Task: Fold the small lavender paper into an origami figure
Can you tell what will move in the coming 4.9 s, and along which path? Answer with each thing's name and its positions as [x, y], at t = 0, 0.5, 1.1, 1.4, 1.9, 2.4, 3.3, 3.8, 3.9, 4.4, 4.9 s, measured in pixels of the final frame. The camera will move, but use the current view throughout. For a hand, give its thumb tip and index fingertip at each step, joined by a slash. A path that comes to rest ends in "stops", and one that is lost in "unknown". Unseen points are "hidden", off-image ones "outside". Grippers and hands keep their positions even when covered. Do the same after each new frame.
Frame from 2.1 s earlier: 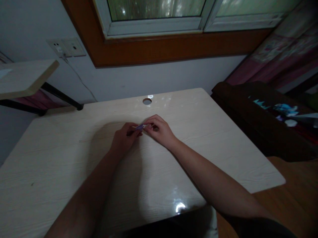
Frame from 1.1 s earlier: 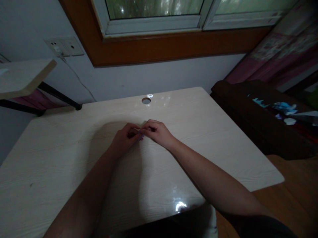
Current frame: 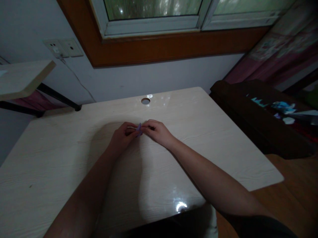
small lavender folded paper: [140, 129] [140, 133] [142, 137] [139, 132] [139, 133] [139, 130] [140, 129] [139, 129] [139, 129] [137, 127] [134, 133]
left hand: [140, 132]/[136, 128] [140, 134]/[140, 136] [139, 135]/[138, 138] [135, 131]/[135, 134] [136, 132]/[135, 133] [136, 131]/[136, 135] [136, 129]/[137, 134] [136, 129]/[137, 134] [136, 129]/[137, 134] [132, 126]/[133, 132] [130, 126]/[130, 130]
right hand: [141, 129]/[140, 131] [141, 130]/[142, 132] [141, 132]/[142, 135] [139, 136]/[140, 136] [139, 134]/[140, 137] [142, 129]/[142, 132] [145, 124]/[144, 126] [142, 128]/[143, 131] [142, 128]/[143, 131] [142, 127]/[143, 131] [137, 137]/[136, 137]

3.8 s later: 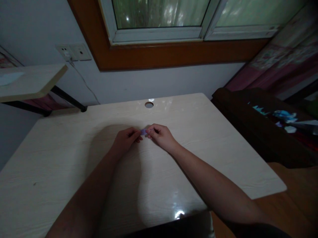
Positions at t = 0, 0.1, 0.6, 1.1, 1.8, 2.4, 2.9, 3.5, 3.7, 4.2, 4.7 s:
left hand: [141, 132]/[141, 137] [140, 131]/[140, 137] [137, 129]/[137, 134] [135, 128]/[134, 133] [140, 135]/[139, 137] [138, 133]/[139, 134] [140, 134]/[140, 132] [140, 135]/[137, 131] [140, 136]/[138, 133] [140, 136]/[138, 132] [141, 136]/[140, 136]
right hand: [147, 131]/[147, 134] [146, 130]/[147, 134] [146, 130]/[147, 133] [141, 139]/[140, 140] [143, 135]/[142, 136] [146, 132]/[143, 134] [146, 131]/[144, 132] [144, 134]/[143, 130] [144, 134]/[144, 132] [145, 135]/[145, 134] [144, 134]/[143, 130]

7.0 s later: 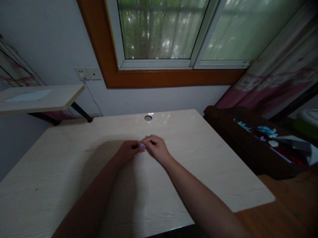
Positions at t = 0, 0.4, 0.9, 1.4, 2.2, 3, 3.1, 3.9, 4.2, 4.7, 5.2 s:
small lavender folded paper: [142, 145] [143, 143] [145, 140] [148, 137] [143, 138] stops
left hand: [144, 148]/[142, 151] [143, 145]/[142, 151] [143, 143]/[142, 148] [139, 140]/[138, 143] [142, 143]/[140, 140] stops
right hand: [144, 141]/[143, 145] [146, 139]/[145, 143] [149, 136]/[148, 140] [154, 132]/[154, 139] [148, 138]/[147, 134] [145, 141]/[146, 137] stops

